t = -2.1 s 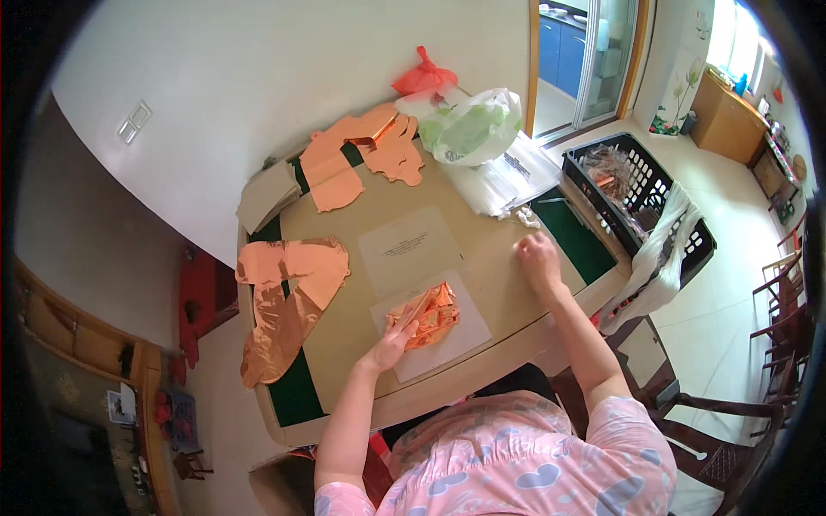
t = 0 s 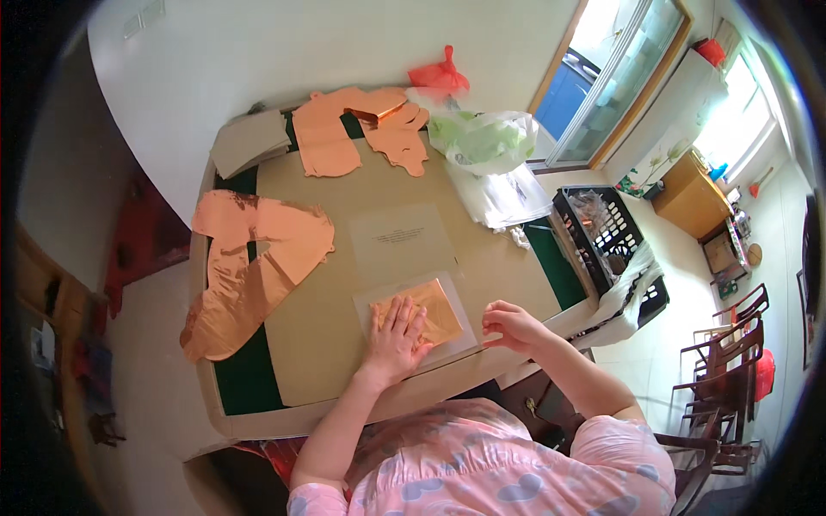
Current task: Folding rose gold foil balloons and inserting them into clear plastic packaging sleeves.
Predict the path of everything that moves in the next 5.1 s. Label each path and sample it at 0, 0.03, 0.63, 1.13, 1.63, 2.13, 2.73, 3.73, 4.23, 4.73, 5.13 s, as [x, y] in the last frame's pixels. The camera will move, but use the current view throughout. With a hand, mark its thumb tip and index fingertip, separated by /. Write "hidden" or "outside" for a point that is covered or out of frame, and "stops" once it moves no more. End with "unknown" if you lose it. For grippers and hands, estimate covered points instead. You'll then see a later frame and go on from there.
folded rose gold foil balloon with backing card: [421, 316] [423, 316] [419, 316] [444, 323] [480, 297] [437, 318] [438, 320] [427, 316] stops
clear plastic sleeve with printed warning: [400, 240] [400, 240] [400, 240] [392, 245] [388, 248] [395, 253] [403, 266] [407, 260] stops
left hand: [428, 346]/[422, 311] [428, 346]/[422, 311] [430, 346]/[422, 310] [380, 294]/[381, 279] [395, 285]/[394, 280] [403, 282]/[401, 279] [410, 302]/[410, 299] [395, 334]/[392, 314] [406, 337]/[395, 307] stops
right hand: [481, 314]/[481, 314] [483, 314]/[484, 314] [450, 309]/[450, 312] [476, 321]/[475, 321] [509, 299]/[510, 298] [465, 314]/[470, 305] [461, 313]/[465, 301] [424, 318]/[408, 304] stops

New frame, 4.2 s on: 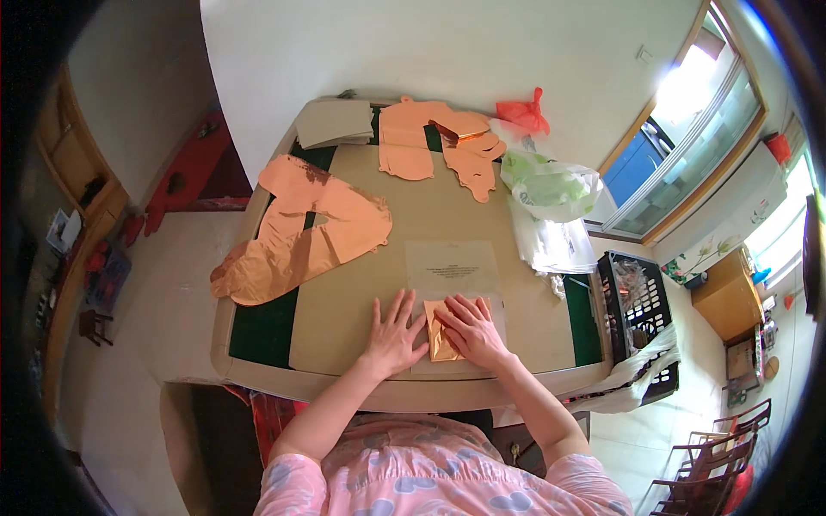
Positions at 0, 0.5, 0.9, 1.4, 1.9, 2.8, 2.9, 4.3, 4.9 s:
left hand: [424, 344]/[424, 313] [424, 345]/[423, 310] [426, 348]/[425, 312] [427, 348]/[426, 316] [418, 363]/[422, 343] [419, 364]/[423, 345] [419, 363]/[424, 344] [430, 356]/[428, 336] [431, 356]/[429, 333]

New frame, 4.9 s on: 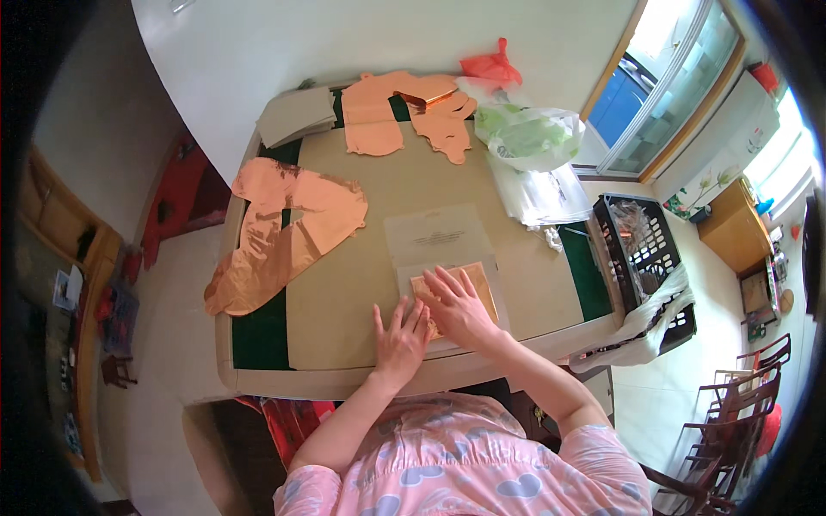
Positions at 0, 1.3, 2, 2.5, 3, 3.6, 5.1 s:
folded rose gold foil balloon with backing card: [452, 299] [453, 299] [454, 300] [453, 298] [453, 296] [440, 282] [432, 286]
clear plastic sleeve with printed warning: [439, 241] [439, 241] [439, 241] [439, 241] [439, 241] [421, 239] [432, 294]
left hand: [431, 332]/[425, 308] [426, 338]/[423, 309] [437, 346]/[423, 308] [444, 355]/[423, 307] [435, 344]/[423, 305] [423, 283]/[429, 268] [440, 357]/[445, 363]
right hand: [433, 313]/[423, 294] [511, 363]/[492, 341] [516, 312]/[515, 305] [517, 298]/[519, 285] [473, 338]/[455, 310] [464, 319]/[444, 293] [445, 334]/[443, 324]

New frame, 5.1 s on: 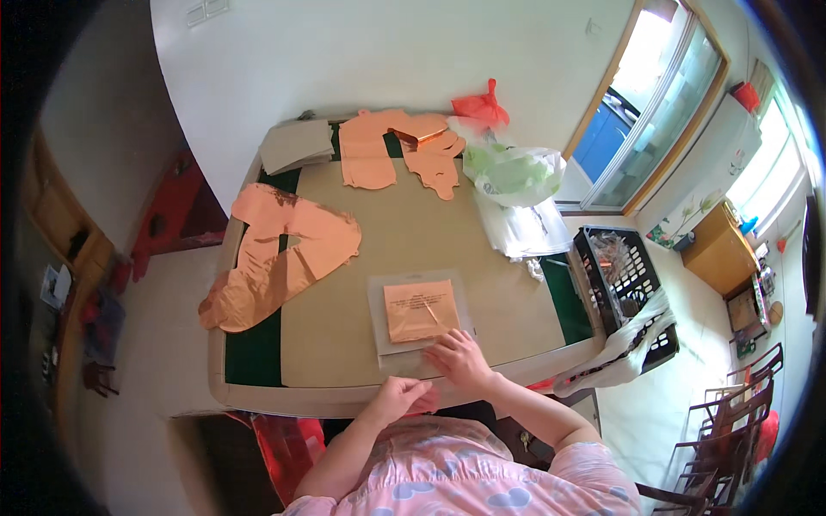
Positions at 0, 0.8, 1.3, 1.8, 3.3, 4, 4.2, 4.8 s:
thin clear plastic straw: [558, 263] [558, 263] [553, 265] [507, 297] [470, 326] [444, 342] hidden hidden
left hand: [427, 379]/[432, 385] [416, 323]/[414, 302] [420, 383]/[423, 369] [415, 384]/[415, 368] [418, 374]/[414, 357] [419, 379]/[413, 360] [416, 380]/[411, 363] [462, 351]/[458, 349]
right hand: [432, 358]/[430, 348] [448, 325]/[444, 307] [563, 271]/[564, 265] [517, 310]/[517, 306] [480, 349]/[467, 333] [476, 348]/[464, 338] [479, 332]/[482, 329] [466, 341]/[467, 346]

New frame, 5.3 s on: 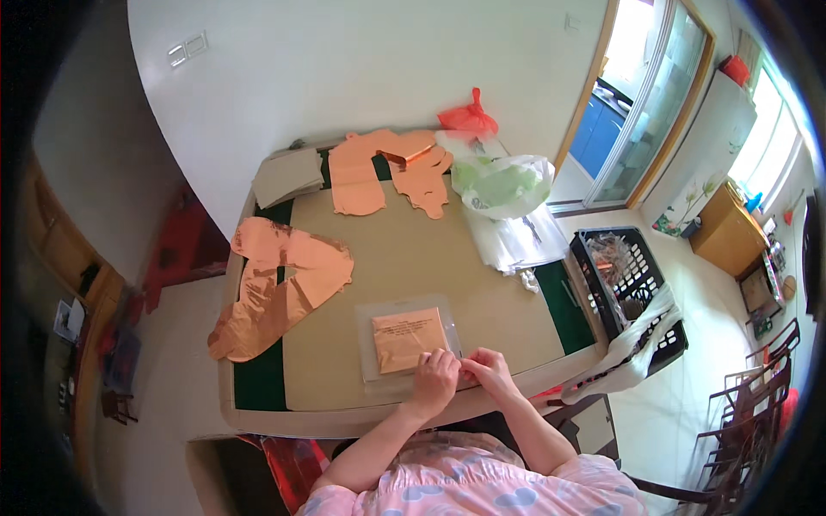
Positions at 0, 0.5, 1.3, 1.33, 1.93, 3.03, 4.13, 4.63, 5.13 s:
folded rose gold foil balloon with backing card: [409, 339] [406, 338] [430, 335] [429, 334] [414, 339] [420, 341] [423, 338] [245, 397] [228, 492]
clear plastic sleeve with printed warning: [409, 342] [406, 341] [430, 335] [429, 334] [415, 339] [419, 338] [425, 333] [245, 391] [228, 492]
left hand: [458, 370]/[455, 369] [416, 377]/[410, 377] [231, 366]/[238, 361] [208, 365]/[213, 355] [335, 365]/[331, 354] [391, 376]/[388, 370] [339, 391]/[336, 379] [269, 504]/[265, 496] outside/[288, 509]
right hand: [462, 360]/[464, 367] [462, 360]/[463, 366] [487, 359]/[486, 358] [486, 360]/[485, 357] [476, 380]/[468, 368] [473, 360]/[474, 352] [431, 308]/[430, 290] [307, 379]/[299, 375] [259, 490]/[257, 485]

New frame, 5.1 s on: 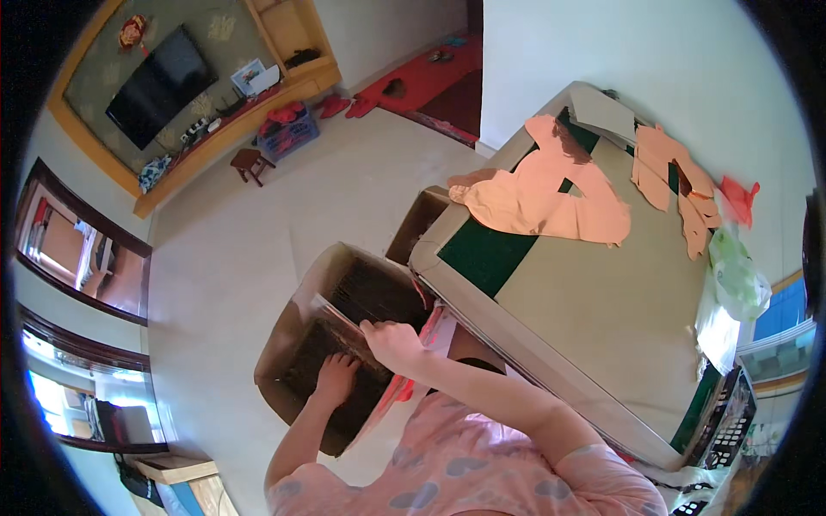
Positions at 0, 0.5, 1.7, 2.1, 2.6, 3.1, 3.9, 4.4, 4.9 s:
rose gold letter-shaped foil balloon: [552, 200] [552, 200] [552, 200] [552, 200] [556, 192] [523, 163] [602, 263] [598, 284] [646, 312]
left hand: [351, 376]/[355, 365] [355, 383]/[358, 366] [350, 339]/[348, 342] [528, 264]/[528, 261] [596, 237]/[588, 234] [508, 134]/[502, 131] [622, 348]/[638, 348] [606, 387]/[612, 391] [590, 376]/[606, 365]
right hand: [369, 338]/[372, 332] [363, 356]/[362, 344] [594, 336]/[588, 328] [637, 285]/[635, 278] [635, 269]/[634, 261] [604, 246]/[603, 234] [697, 276]/[700, 265] [601, 307]/[611, 279] [676, 329]/[691, 324]

